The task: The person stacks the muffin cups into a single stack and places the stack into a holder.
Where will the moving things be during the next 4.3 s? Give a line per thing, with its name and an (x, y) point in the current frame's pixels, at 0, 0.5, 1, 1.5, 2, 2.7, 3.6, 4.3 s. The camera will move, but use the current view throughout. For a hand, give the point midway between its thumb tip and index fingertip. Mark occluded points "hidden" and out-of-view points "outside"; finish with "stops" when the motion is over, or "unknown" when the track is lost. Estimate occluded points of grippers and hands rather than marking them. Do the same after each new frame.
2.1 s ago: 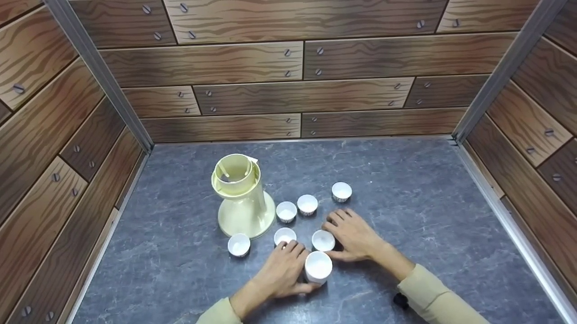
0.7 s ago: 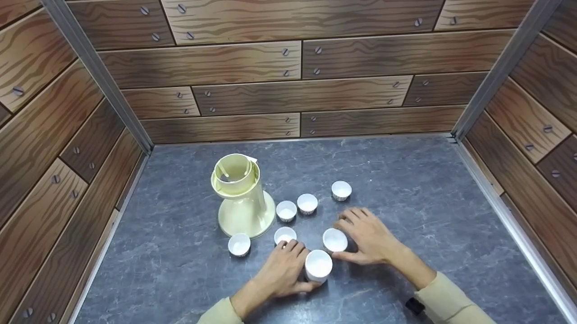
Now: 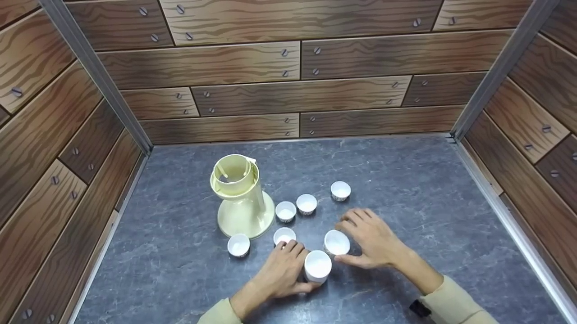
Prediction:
small white muffin cup: (336, 243) (336, 243) (335, 245) (331, 247) (325, 252) (320, 257) (320, 261) (318, 264)
right hand: (342, 245) (342, 246) (340, 246) (336, 248) (332, 252) (327, 258) (326, 261) (324, 264)

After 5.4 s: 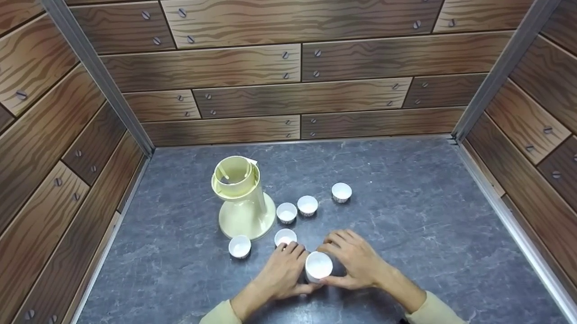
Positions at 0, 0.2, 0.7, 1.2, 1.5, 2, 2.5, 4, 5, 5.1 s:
right hand: (325, 266) (325, 266) (331, 252) (336, 239) (338, 230) (344, 217) (346, 206) (346, 195) stops

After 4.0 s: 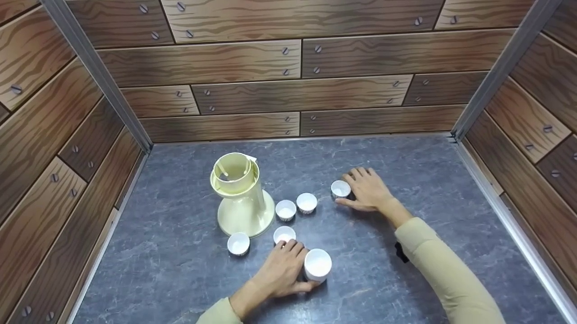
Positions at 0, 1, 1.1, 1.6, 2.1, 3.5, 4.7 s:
small white muffin cup: (340, 190) (340, 190) (341, 190) (341, 191) (342, 194) (335, 201) (334, 212)
right hand: (345, 192) (346, 192) (345, 192) (347, 194) (348, 197) (341, 204) (339, 214)

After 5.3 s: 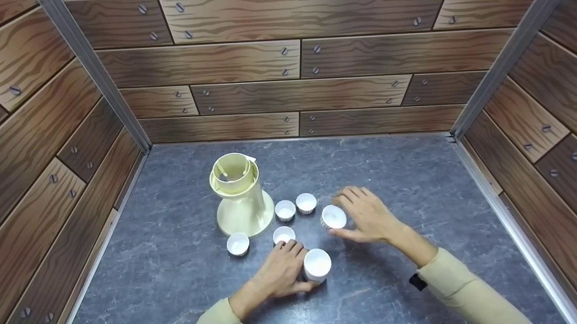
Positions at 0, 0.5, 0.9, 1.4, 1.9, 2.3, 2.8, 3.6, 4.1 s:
small white muffin cup: (333, 218) (331, 224) (329, 231) (325, 240) (323, 246) (320, 251) (318, 255) stops
right hand: (339, 221) (336, 227) (335, 233) (331, 242) (327, 247) (326, 252) (325, 256) stops

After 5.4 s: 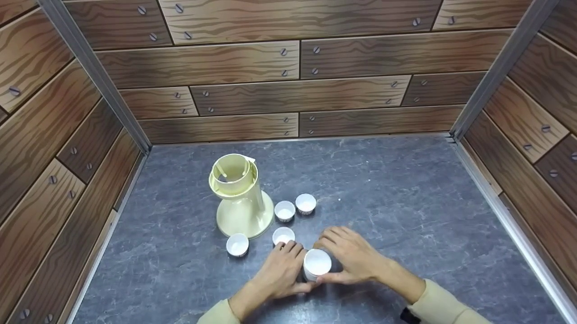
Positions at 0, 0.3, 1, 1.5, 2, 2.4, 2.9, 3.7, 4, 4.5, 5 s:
right hand: (323, 264) (322, 265) (322, 265) (322, 265) (322, 265) (322, 255) (324, 241) (324, 225) (324, 219) (323, 213) (321, 210)

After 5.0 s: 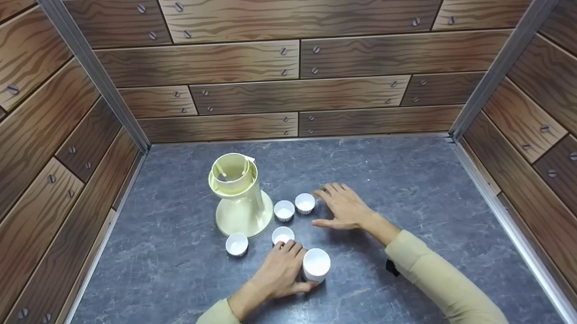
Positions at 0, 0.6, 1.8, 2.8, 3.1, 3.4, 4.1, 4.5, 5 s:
small white muffin cup: (305, 203) (305, 203) (305, 203) (311, 200) (313, 198) (316, 199) (323, 204) (326, 210) (326, 221)
right hand: (321, 210) (317, 207) (312, 206) (318, 203) (320, 201) (323, 202) (329, 207) (332, 213) (332, 223)

